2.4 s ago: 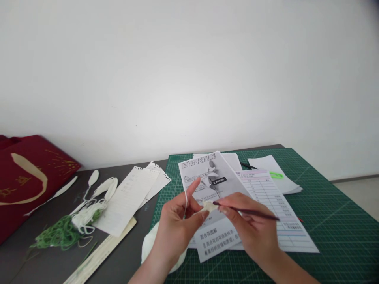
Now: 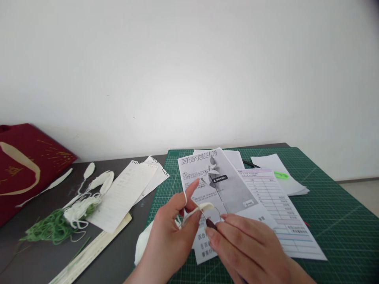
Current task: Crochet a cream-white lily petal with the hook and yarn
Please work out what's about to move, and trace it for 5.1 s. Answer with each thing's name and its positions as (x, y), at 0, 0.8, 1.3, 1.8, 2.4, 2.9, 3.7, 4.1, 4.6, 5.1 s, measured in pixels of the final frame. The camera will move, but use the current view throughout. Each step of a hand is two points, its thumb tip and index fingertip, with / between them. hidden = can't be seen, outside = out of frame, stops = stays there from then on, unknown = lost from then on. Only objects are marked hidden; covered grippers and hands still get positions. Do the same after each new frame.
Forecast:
dark maroon crochet hook: (213, 227) (212, 224) (269, 227) (244, 198) (251, 244) (253, 209) (262, 214) (241, 201) (251, 224) (249, 213)
cream-white crocheted petal: (203, 207) (204, 199) (212, 210) (214, 215) (212, 199) (211, 216) (208, 248) (215, 223) (209, 203) (209, 213)
left hand: (200, 209)/(197, 181) (200, 203)/(185, 173) (211, 213)/(203, 221) (216, 224)/(216, 199) (212, 203)/(202, 177) (208, 224)/(210, 186) (204, 257)/(218, 211) (212, 226)/(216, 195) (212, 207)/(205, 179) (210, 218)/(202, 174)
right hand: (220, 248)/(201, 236) (226, 251)/(207, 236) (243, 225)/(233, 221) (239, 193)/(231, 199) (230, 226)/(219, 215) (239, 212)/(233, 209) (257, 222)/(247, 225) (235, 195)/(228, 198) (230, 217)/(222, 206) (232, 213)/(228, 208)

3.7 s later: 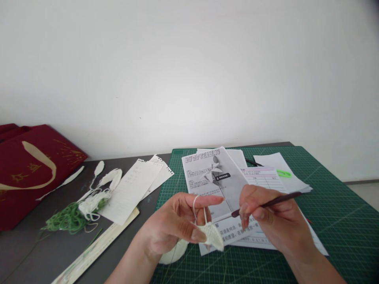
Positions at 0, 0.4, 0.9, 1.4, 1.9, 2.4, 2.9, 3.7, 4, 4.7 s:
dark maroon crochet hook: (261, 205) (242, 194) (251, 215) (249, 205) (248, 236) (251, 211) (252, 202) (255, 205) (249, 200) (237, 223)
cream-white crocheted petal: (211, 235) (217, 214) (212, 197) (212, 205) (210, 208) (209, 214) (207, 224) (208, 246) (211, 246) (204, 236)
left hand: (207, 241)/(220, 204) (215, 217)/(218, 189) (215, 201)/(208, 175) (213, 210)/(205, 170) (215, 212)/(208, 171) (205, 223)/(210, 175) (201, 234)/(212, 182) (197, 257)/(217, 200) (204, 255)/(219, 205) (199, 248)/(222, 209)
right hand: (256, 212)/(247, 215) (237, 189)/(230, 192) (231, 210)/(224, 199) (234, 205)/(230, 200) (233, 222)/(219, 216) (235, 212)/(231, 211) (247, 205)/(239, 204) (254, 210)/(245, 213) (247, 199)/(241, 202) (225, 227)/(217, 221)

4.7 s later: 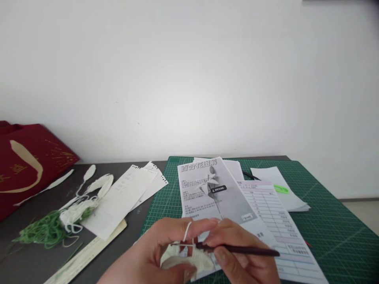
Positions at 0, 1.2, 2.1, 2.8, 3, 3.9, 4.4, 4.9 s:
dark maroon crochet hook: (231, 248) (217, 222) (209, 213) (213, 219) (215, 218) (217, 217) (214, 216) (210, 213)
cream-white crocheted petal: (194, 262) hidden (200, 240) (203, 246) (205, 245) (205, 242) (207, 239) (199, 235)
left hand: (188, 276)/(216, 230) (221, 238)/(233, 210) (210, 231)/(221, 212) (214, 237)/(226, 211) (214, 236)/(226, 210) (207, 237)/(212, 204) (209, 230)/(215, 200) (202, 219)/(206, 195)
right hand: (218, 253)/(210, 246) (203, 231)/(197, 229) (199, 235)/(202, 233) (201, 235)/(199, 233) (203, 222)/(197, 223) (207, 219)/(206, 221) (208, 214)/(203, 218) (205, 230)/(202, 237)

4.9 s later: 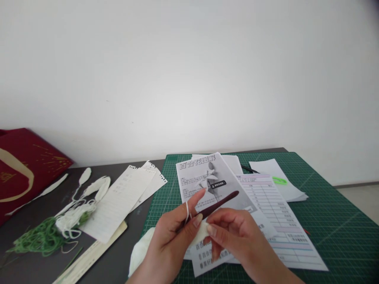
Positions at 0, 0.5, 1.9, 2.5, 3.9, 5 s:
dark maroon crochet hook: (210, 209) (211, 208) (215, 214) (218, 217) (221, 218) (222, 220)
cream-white crocheted petal: (201, 232) (201, 234) (204, 240) (203, 244) (204, 249) (203, 252)
left hand: (202, 216)/(206, 192) (200, 217)/(200, 191) (199, 227)/(203, 197) (205, 225)/(206, 199) stops
right hand: (206, 227)/(204, 234) (212, 232)/(211, 244) (210, 236)/(208, 246) (207, 235)/(204, 247) (209, 241)/(209, 251) (203, 242)/(199, 246)

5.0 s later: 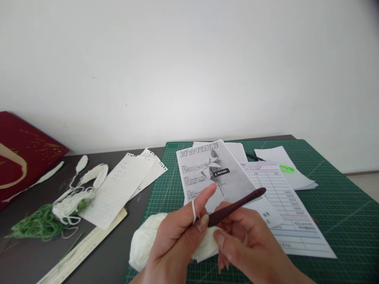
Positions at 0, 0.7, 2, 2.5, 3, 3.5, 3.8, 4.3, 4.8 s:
dark maroon crochet hook: (227, 211) (229, 211) (239, 214) (243, 220) (238, 215) (241, 214) (244, 213) (231, 197) (243, 201)
cream-white crocheted petal: (207, 245) (208, 245) (212, 236) (205, 219) (204, 217) (206, 215) (209, 211) (210, 218) (207, 208)
left hand: (205, 216)/(209, 190) (205, 219)/(212, 190) (212, 222)/(214, 184) (208, 219)/(204, 176) (208, 217)/(205, 181) (209, 213)/(207, 181) (216, 212)/(203, 171) (214, 221)/(198, 223) (210, 211)/(203, 178)
right hand: (206, 235)/(202, 237) (204, 235)/(205, 239) (213, 227)/(215, 221) (211, 219)/(214, 220) (210, 218)/(216, 215) (212, 214)/(216, 213) (213, 212)/(218, 210) (221, 200)/(218, 194) (221, 204)/(222, 198)

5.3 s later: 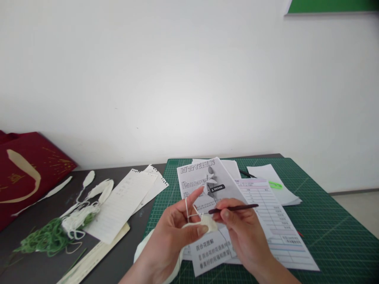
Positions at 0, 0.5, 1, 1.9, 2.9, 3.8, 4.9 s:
dark maroon crochet hook: (230, 209) (234, 211) (247, 216) (210, 242) (210, 234) (260, 235) (233, 209)
cream-white crocheted petal: (208, 223) (213, 241) (213, 242) (201, 216) (206, 214) (211, 235) (207, 221)
left hand: (209, 227)/(203, 191) (216, 244)/(213, 206) (214, 243)/(213, 207) (200, 219)/(195, 192) (201, 215)/(195, 190) (207, 236)/(202, 236) (208, 221)/(211, 197)
right hand: (220, 212)/(220, 209) (234, 207)/(228, 214) (239, 221)/(231, 225) (211, 256)/(208, 254) (220, 252)/(207, 247) (242, 239)/(232, 236) (221, 208)/(219, 210)

